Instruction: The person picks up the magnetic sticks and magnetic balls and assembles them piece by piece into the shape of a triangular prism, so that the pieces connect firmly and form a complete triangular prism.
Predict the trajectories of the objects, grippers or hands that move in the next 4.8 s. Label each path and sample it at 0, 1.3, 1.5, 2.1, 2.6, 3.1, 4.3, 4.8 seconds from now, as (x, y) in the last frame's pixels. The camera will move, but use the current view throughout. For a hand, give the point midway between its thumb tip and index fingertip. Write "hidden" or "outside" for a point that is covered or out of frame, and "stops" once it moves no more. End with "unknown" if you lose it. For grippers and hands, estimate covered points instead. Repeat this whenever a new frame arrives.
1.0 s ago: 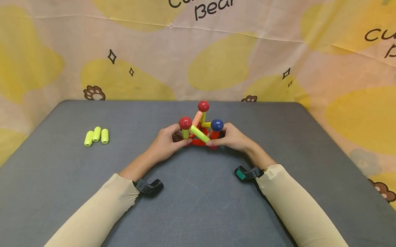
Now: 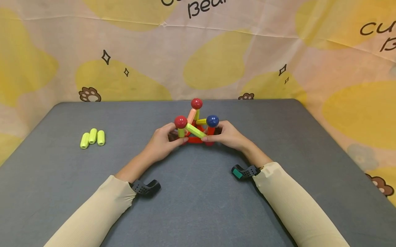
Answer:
short lime magnetic stick: (101, 138) (101, 138) (101, 138) (101, 138) (101, 138) (104, 137) (191, 106) (196, 120)
left hand: (183, 137) (183, 134) (183, 133) (163, 134) (109, 135) (100, 137) (192, 109) (198, 123)

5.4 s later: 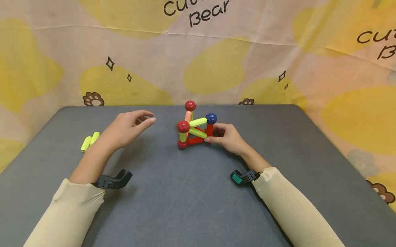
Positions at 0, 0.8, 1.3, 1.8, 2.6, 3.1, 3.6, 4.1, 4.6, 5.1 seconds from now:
magnetic stick and ball structure: (195, 128) (198, 123) (199, 124) (192, 131) (190, 133) (189, 132) (195, 118) (196, 122) (192, 128) (192, 129)
short lime magnetic stick: (198, 122) (207, 114) (207, 116) (201, 119) (196, 118) (196, 119) (195, 102) (195, 106) (187, 112) (187, 113)
short lime magnetic stick: (95, 138) (101, 135) (125, 135) (180, 119) (189, 129) (187, 129) (200, 110) (202, 114) (197, 116) (197, 117)
short lime magnetic stick: (86, 144) (86, 144) (86, 144) (86, 144) (86, 144) (86, 144) (98, 140) (162, 122) (187, 126) (188, 125)
left hand: (152, 119) (101, 135) (127, 132) (185, 121) (193, 131) (147, 112) (97, 140) (163, 122) (188, 125) (189, 125)
right hand: (202, 136) (214, 125) (194, 133) (193, 137) (194, 128) (192, 133) (204, 128) (191, 138) (194, 140) (193, 143)

